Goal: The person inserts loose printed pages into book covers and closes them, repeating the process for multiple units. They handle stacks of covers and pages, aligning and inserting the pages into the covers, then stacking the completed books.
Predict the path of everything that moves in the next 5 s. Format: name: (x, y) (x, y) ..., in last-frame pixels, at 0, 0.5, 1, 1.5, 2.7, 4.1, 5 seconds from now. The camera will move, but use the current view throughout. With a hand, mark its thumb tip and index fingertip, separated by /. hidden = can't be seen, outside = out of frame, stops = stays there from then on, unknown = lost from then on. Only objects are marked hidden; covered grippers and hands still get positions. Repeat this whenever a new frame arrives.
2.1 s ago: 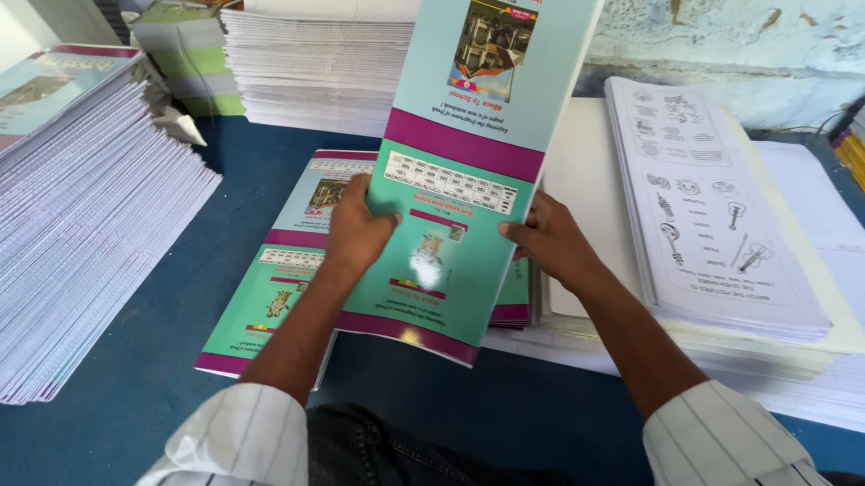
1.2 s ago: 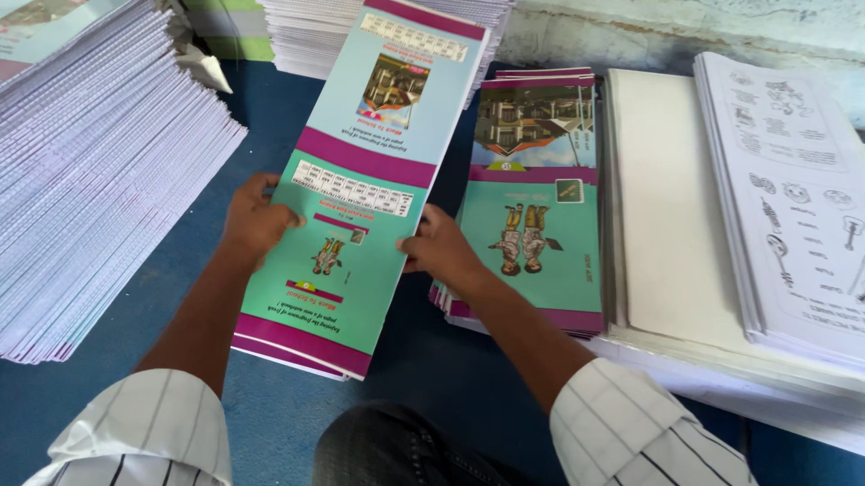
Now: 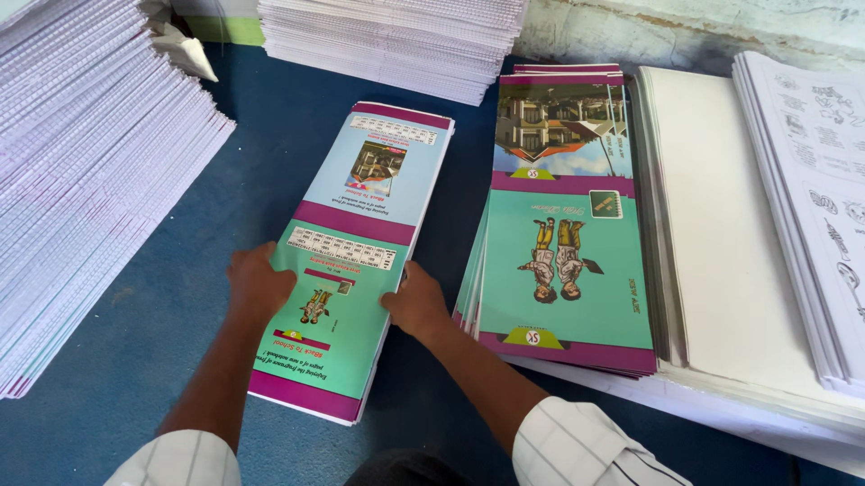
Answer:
teal and purple book cover: (562, 189) (562, 189) (562, 189) (562, 189) (562, 202) (593, 219) (573, 208)
left hand: (285, 276)/(270, 245) (295, 283)/(298, 245) (346, 271)/(355, 235) (471, 295)/(489, 272) (471, 312)/(477, 285) (557, 320)/(529, 296) (568, 341)/(542, 316)
right hand: (384, 300)/(394, 277) (384, 301)/(393, 276) (393, 284)/(405, 259) (530, 278)/(538, 247) (554, 386)/(561, 308) (749, 337)/(712, 329) (720, 371)/(696, 381)

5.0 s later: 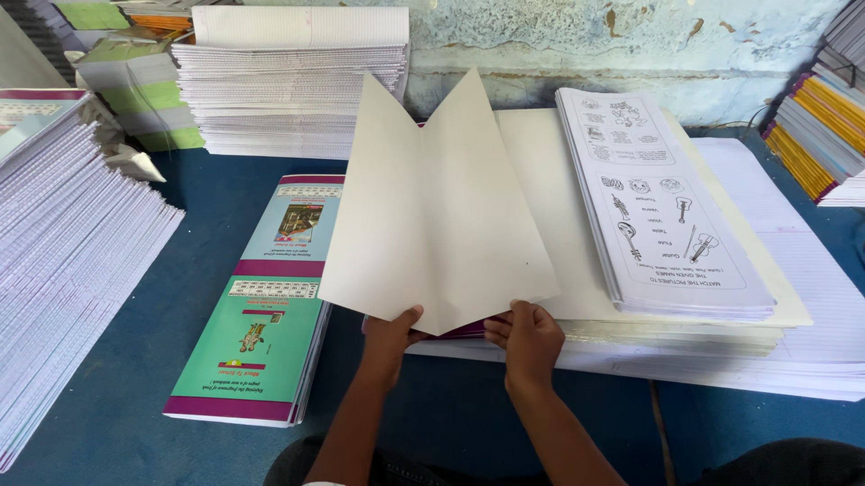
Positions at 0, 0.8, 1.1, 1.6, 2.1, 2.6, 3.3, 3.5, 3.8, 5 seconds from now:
teal and purple book cover: (435, 216) (442, 223) (443, 224) (450, 228) (455, 230) (454, 228) (455, 229) (454, 228) (453, 226) (458, 231)
printed pages with instrument drawings: (646, 186) (646, 186) (646, 186) (642, 189) (630, 196) (625, 198) (616, 205) (615, 205) (619, 201) (541, 207)
left hand: (417, 306)/(407, 296) (426, 306)/(428, 301) (426, 307)/(428, 303) (430, 309)/(431, 306) (434, 308)/(436, 304) (436, 307)/(437, 306) (437, 307)/(439, 308) (437, 307)/(439, 308) (437, 307)/(439, 308) (443, 299)/(447, 299)
right hand: (517, 301)/(505, 313) (588, 259)/(588, 290) (600, 249)/(623, 237) (610, 259)/(626, 245) (606, 273)/(612, 266) (649, 255)/(704, 262) (635, 258)/(711, 252) (636, 260)/(684, 266) (657, 246)/(676, 252) (571, 244)/(570, 228)

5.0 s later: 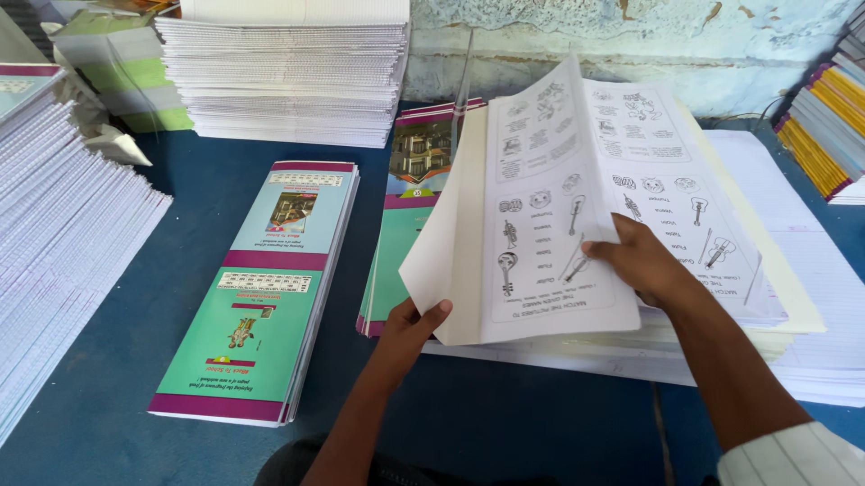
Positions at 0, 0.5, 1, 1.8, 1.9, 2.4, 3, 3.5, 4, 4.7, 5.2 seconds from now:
teal and purple book cover: (462, 227) (443, 227) (443, 225) (478, 191) (495, 190) (499, 198) (498, 197) (502, 196) (499, 191) (545, 274) (536, 284)
printed pages with instrument drawings: (547, 203) (507, 206) (503, 208) (538, 222) (550, 201) hidden hidden hidden hidden hidden hidden
left hand: (448, 303)/(451, 300) (451, 308)/(450, 299) (451, 309)/(452, 301) (470, 333)/(459, 291) (469, 329)/(462, 295) (468, 337)/(465, 306) (465, 328)/(459, 299) (445, 290)/(434, 265) (448, 221)/(440, 213) (474, 308)/(469, 290) (473, 323)/(464, 295)
right hand: (584, 247)/(583, 228) (542, 243)/(543, 224) (536, 243)/(540, 222) (541, 243)/(540, 242) (542, 228)/(542, 235) (545, 214)/(555, 246) (539, 230)/(540, 219) (561, 254)/(555, 231) (568, 281)/(559, 260) (591, 291)/(593, 253) (585, 301)/(590, 263)

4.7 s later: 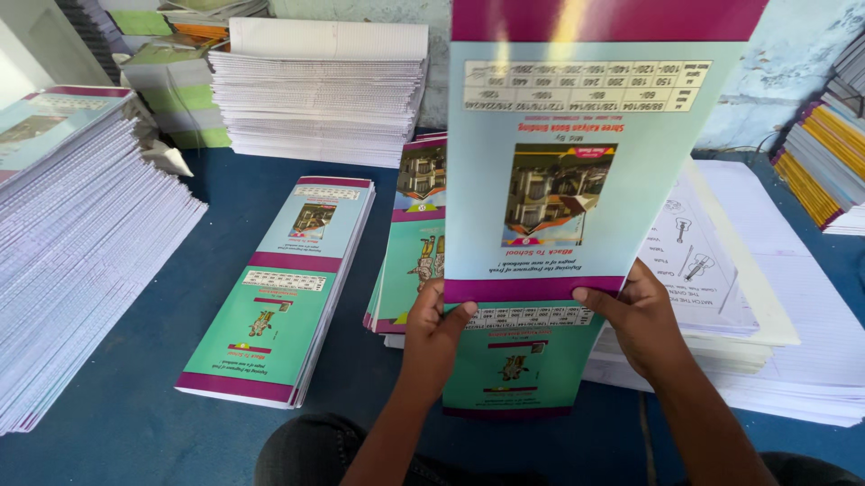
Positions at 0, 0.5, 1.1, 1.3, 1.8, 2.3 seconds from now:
teal and purple book cover: (538, 277) (529, 285) (535, 285) (533, 284) (531, 277) (531, 253)
left hand: (472, 304)/(469, 287) (471, 316)/(464, 292) (479, 318)/(478, 293) (481, 319)/(475, 292) (474, 324)/(475, 306) (480, 285)/(481, 266)
right hand: (580, 294)/(583, 261) (573, 302)/(581, 269) (586, 292)/(583, 269) (581, 300)/(584, 270) (576, 309)/(572, 291) (577, 306)/(573, 290)

